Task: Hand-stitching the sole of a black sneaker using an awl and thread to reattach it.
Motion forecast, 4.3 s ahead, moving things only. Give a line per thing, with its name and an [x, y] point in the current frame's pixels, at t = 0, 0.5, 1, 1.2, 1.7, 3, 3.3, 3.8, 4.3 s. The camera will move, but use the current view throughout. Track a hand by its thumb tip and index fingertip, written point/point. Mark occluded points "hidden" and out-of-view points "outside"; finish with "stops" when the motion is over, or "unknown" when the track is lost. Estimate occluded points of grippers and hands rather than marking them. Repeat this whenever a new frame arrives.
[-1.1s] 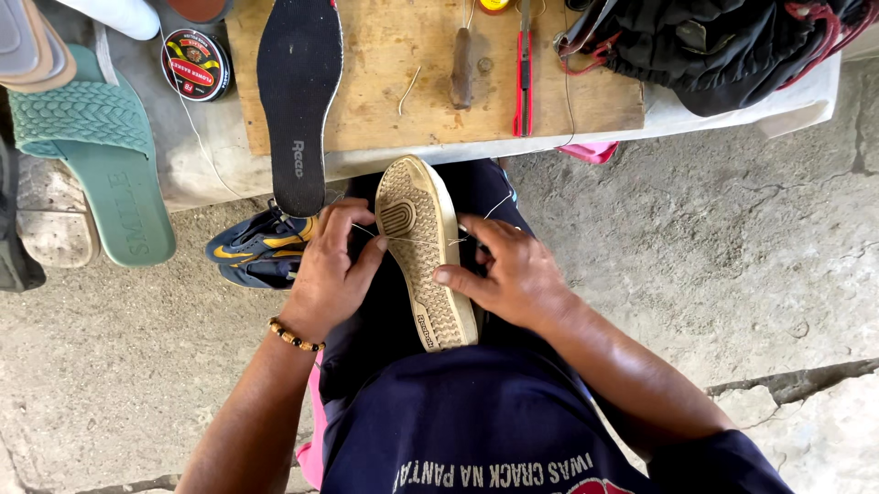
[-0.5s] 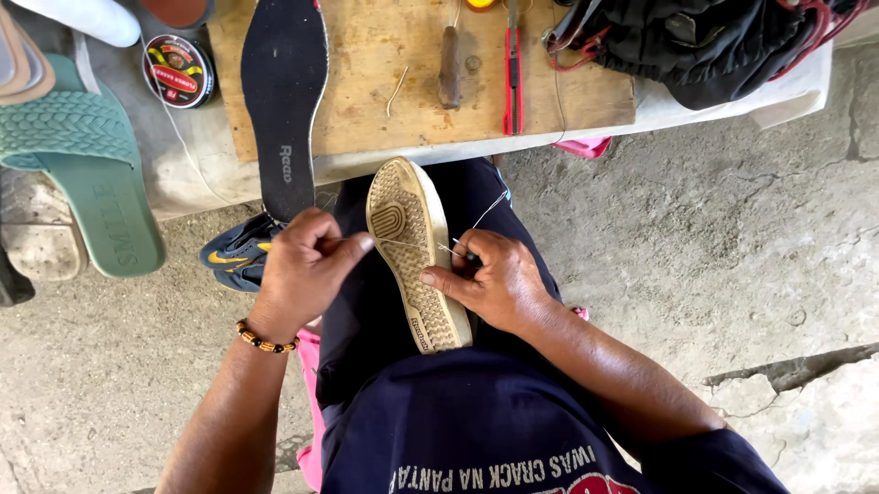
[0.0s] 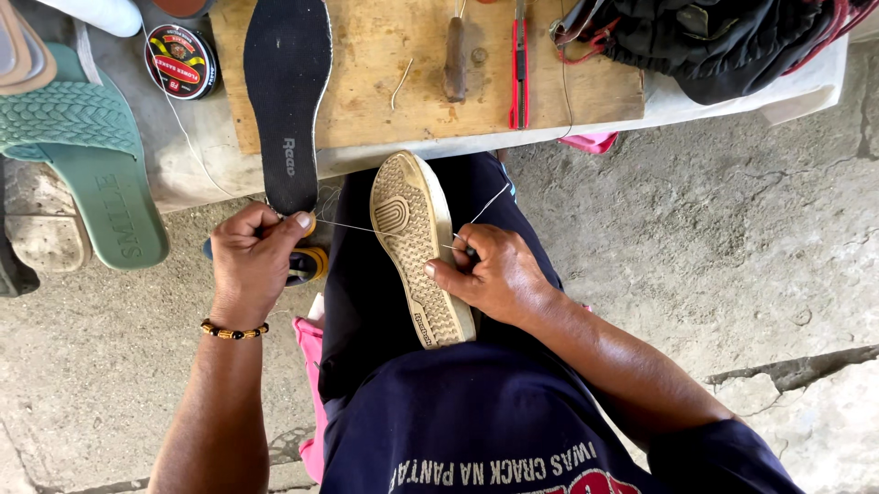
black sneaker with cream sole: [423, 251] [423, 252] [423, 252] [423, 251] [424, 257] [426, 257] [427, 258] [427, 257] [421, 269]
red utility knife: [519, 69] [519, 69] [519, 69] [519, 69] [519, 69] [465, 306] [466, 302] [505, 284] [507, 272]
black-handled stitching awl: [470, 254] [488, 257] [492, 268] [492, 264] hidden [504, 316] [519, 309] [545, 296] [546, 284]
white stitching thread: [391, 235] [471, 215] [470, 218] [465, 214] [421, 265] stops
left hand: [304, 215]/[280, 247] [392, 271]/[376, 216] [428, 278]/[406, 204] [421, 274]/[398, 206] [369, 271]/[344, 219] [417, 265]/[427, 225] [409, 250]/[425, 234] [446, 257]/[427, 189] [410, 291]/[367, 190]
right hand: [432, 264]/[461, 263] [485, 268]/[472, 235] [472, 268]/[453, 244] [474, 264]/[453, 240] [501, 136]/[502, 140] [477, 321]/[451, 259] [472, 320]/[446, 260] [515, 319]/[494, 237] [513, 297]/[511, 228]

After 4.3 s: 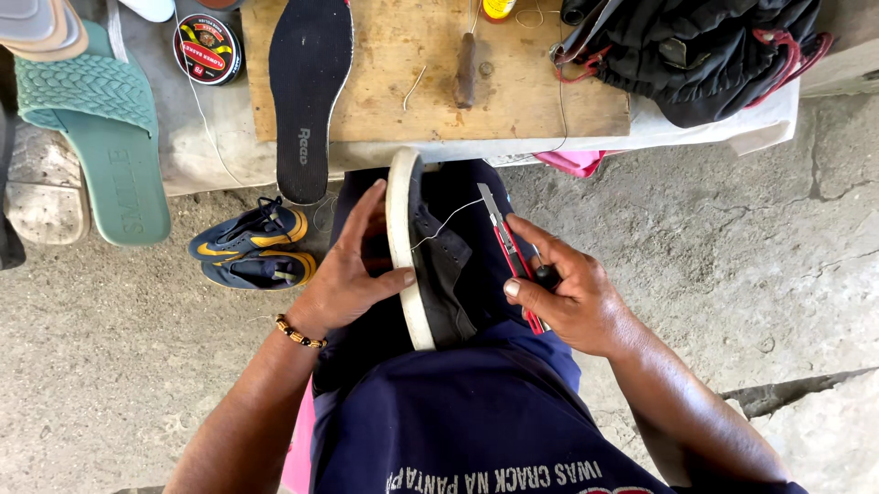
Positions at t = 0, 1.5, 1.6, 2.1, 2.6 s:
red utility knife: [512, 258] [454, 270] [451, 269] [450, 275] [529, 120]
black-handled stitching awl: [545, 276] hidden hidden hidden [549, 144]
white stitching thread: [445, 224] hidden hidden hidden [309, 210]
left hand: [416, 278]/[381, 180] [389, 263]/[396, 203] [384, 247]/[397, 208] [377, 239]/[394, 213] [318, 213]/[341, 182]
right hand: [514, 287]/[514, 223] [472, 283]/[446, 245] [467, 281]/[438, 242] [470, 287]/[429, 261] [514, 156]/[523, 105]

